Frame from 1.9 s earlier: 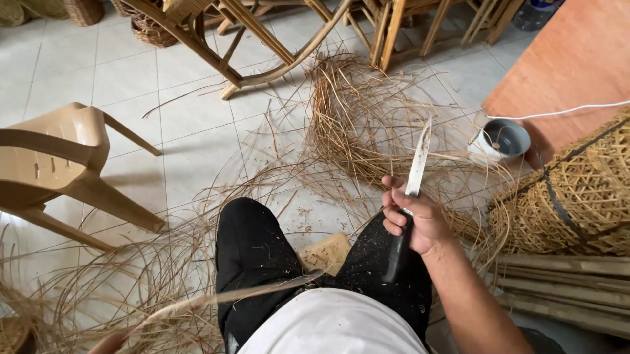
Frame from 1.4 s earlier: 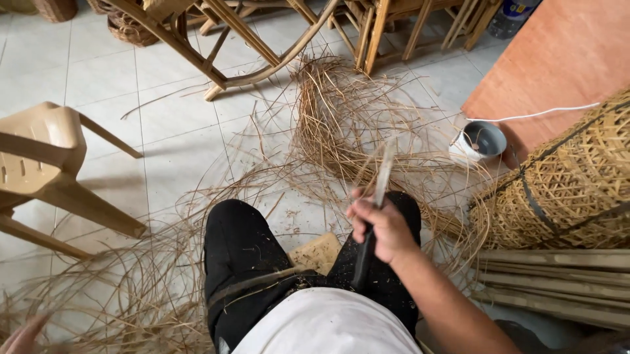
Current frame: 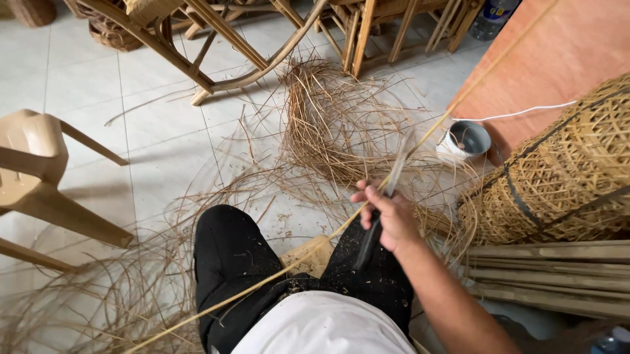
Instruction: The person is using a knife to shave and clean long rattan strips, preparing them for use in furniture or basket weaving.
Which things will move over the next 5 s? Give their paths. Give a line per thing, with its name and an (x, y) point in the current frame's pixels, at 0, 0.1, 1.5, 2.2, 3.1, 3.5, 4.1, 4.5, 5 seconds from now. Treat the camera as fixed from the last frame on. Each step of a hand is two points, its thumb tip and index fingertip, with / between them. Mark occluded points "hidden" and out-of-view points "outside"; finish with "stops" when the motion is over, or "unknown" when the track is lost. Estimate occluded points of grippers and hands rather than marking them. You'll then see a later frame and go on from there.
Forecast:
knife with black handle: (385, 199) (359, 214) (360, 211) (344, 215) (322, 254) (317, 245) (350, 219) (345, 208) (338, 212)
long thin rattan strip: (333, 236) (319, 248) (280, 269) (304, 241) (326, 241) (313, 244) (301, 251) (308, 258) (305, 262)
left hand: outside/(96, 313) (171, 340)/(167, 283) outside/(137, 326) (298, 252)/(302, 251) (314, 253)/(307, 265) (300, 264)/(299, 274) (289, 270)/(289, 285) (290, 281)/(288, 296) (292, 286)/(286, 302)
right hand: (369, 187)/(364, 185) (341, 210)/(331, 211) (341, 206)/(332, 206) (337, 210)/(320, 208) (333, 271)/(310, 237) (327, 263)/(307, 234) (350, 224)/(332, 195) (354, 227)/(340, 199) (338, 226)/(329, 198)

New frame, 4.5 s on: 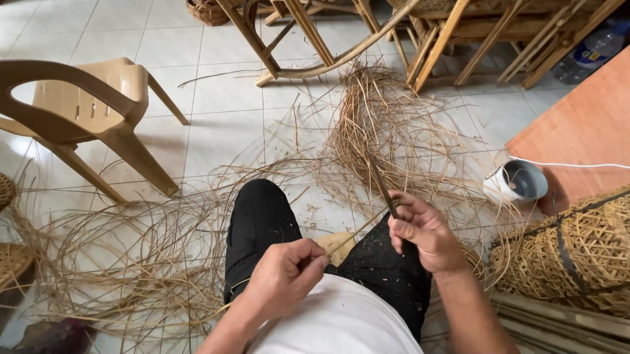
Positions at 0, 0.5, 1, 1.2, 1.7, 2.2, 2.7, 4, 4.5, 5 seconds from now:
knife with black handle: (391, 206) (381, 210) (456, 212) (398, 247) (363, 230) (368, 221) (432, 229) (342, 262) (380, 250) (404, 197)
long thin rattan strip: (345, 243) (340, 247) (281, 245) (310, 232) (311, 254) (319, 251) (291, 241) (328, 248) (328, 247) (321, 251)
left hand: (324, 260)/(318, 272) (324, 265)/(316, 277) (270, 261)/(268, 269) (297, 248)/(294, 255) (305, 266)/(297, 274) (305, 270)/(303, 276) (278, 257)/(274, 270) (321, 257)/(325, 258) (319, 260)/(309, 269) (303, 268)/(298, 279)
right hand: (396, 227)/(388, 197) (378, 223)/(375, 195) (459, 188)/(454, 174) (392, 221)/(387, 194) (361, 241)/(367, 191) (365, 233)/(364, 201) (441, 196)/(433, 186) (340, 275)/(322, 240) (364, 248)/(351, 219) (401, 208)/(400, 183)

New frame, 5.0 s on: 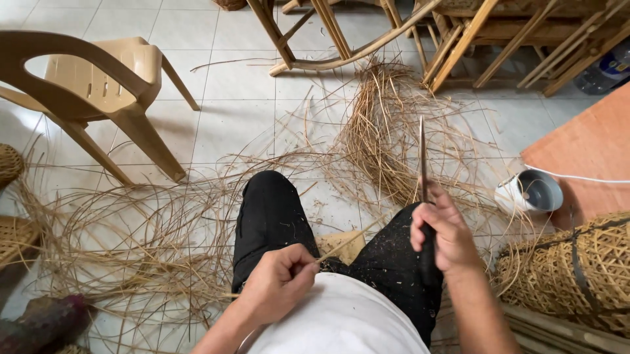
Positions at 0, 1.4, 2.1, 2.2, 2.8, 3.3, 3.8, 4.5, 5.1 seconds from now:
knife with black handle: (425, 202) (356, 248) (354, 255) (354, 253) (387, 236) (418, 238) (404, 240) (353, 268) (395, 253)
long thin rattan strip: (335, 251) (333, 251) (348, 241) (346, 239) (348, 253) (348, 248) (338, 251) (347, 251) (350, 252)
left hand: (315, 267)/(310, 278) (356, 250)/(370, 253) (356, 260)/(372, 258) (353, 258)/(363, 260) (340, 263)/(346, 264) (335, 260)/(333, 270) (336, 257)/(328, 261) (341, 256)/(354, 265) (340, 263)/(338, 272)
right hand: (422, 212)/(421, 187) (356, 263)/(350, 224) (355, 271)/(355, 222) (354, 271)/(349, 227) (387, 250)/(378, 217) (415, 226)/(405, 192) (400, 234)/(386, 202) (353, 282)/(335, 260) (390, 252)/(372, 222)

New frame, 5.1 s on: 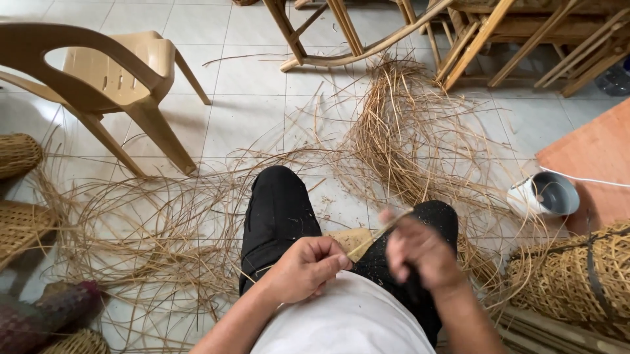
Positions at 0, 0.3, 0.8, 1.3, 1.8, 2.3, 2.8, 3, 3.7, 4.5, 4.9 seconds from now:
knife with black handle: (404, 251) (382, 249) (367, 256) (384, 265) (371, 260) (363, 258) (357, 248) (356, 247) (354, 255) (354, 250) (346, 257)
long thin rattan strip: (358, 249) (360, 241) (357, 247) (357, 241) (372, 241) (370, 242) (366, 240) (366, 237) (364, 240) (360, 237) (355, 246)
left hand: (348, 259)/(345, 268) (351, 248)/(347, 261) (352, 252)/(358, 248) (345, 252)/(338, 262) (351, 254)/(339, 267) (348, 252)/(354, 262) (363, 257)/(370, 258) (362, 254)/(369, 262) (355, 264)/(376, 253) (352, 260)/(370, 247) (342, 262)/(358, 267)
right hand: (399, 249)/(381, 219) (384, 268)/(369, 222) (367, 273)/(348, 242) (377, 270)/(363, 226) (373, 275)/(356, 237) (361, 273)/(345, 237) (361, 263)/(347, 229) (357, 260)/(349, 221) (354, 265)/(345, 220) (353, 263)/(351, 216) (351, 270)/(347, 221)

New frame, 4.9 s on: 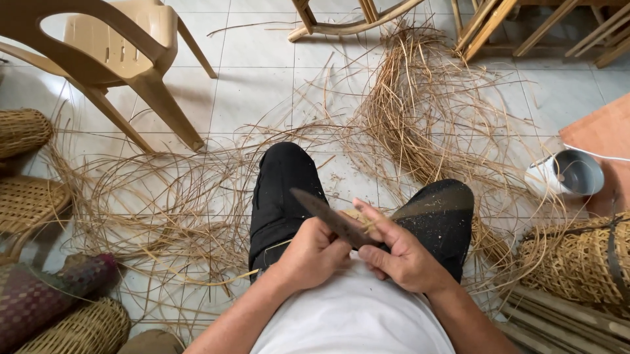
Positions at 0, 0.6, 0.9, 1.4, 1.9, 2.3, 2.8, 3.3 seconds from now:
knife with black handle: (356, 237) (364, 230) (364, 225) (362, 227) (364, 225) (366, 237) (390, 235) (408, 226)
long thin rattan strip: (366, 226) (374, 217) (374, 214) (374, 217) (377, 217) (374, 221) (377, 228) (367, 207)
left hand: (352, 243)/(369, 248) (362, 241)/(382, 238) (363, 231)/(373, 228) (362, 238)/(374, 231) (360, 234)/(361, 233) (361, 227)/(373, 221) (355, 238)/(357, 244) (353, 220)/(349, 225)
right hand: (361, 250)/(358, 200) (368, 242)/(361, 196) (365, 238)/(363, 192) (363, 243)/(360, 196) (363, 238)/(358, 210) (369, 250)/(351, 220) (394, 250)/(377, 215) (400, 236)/(387, 187)

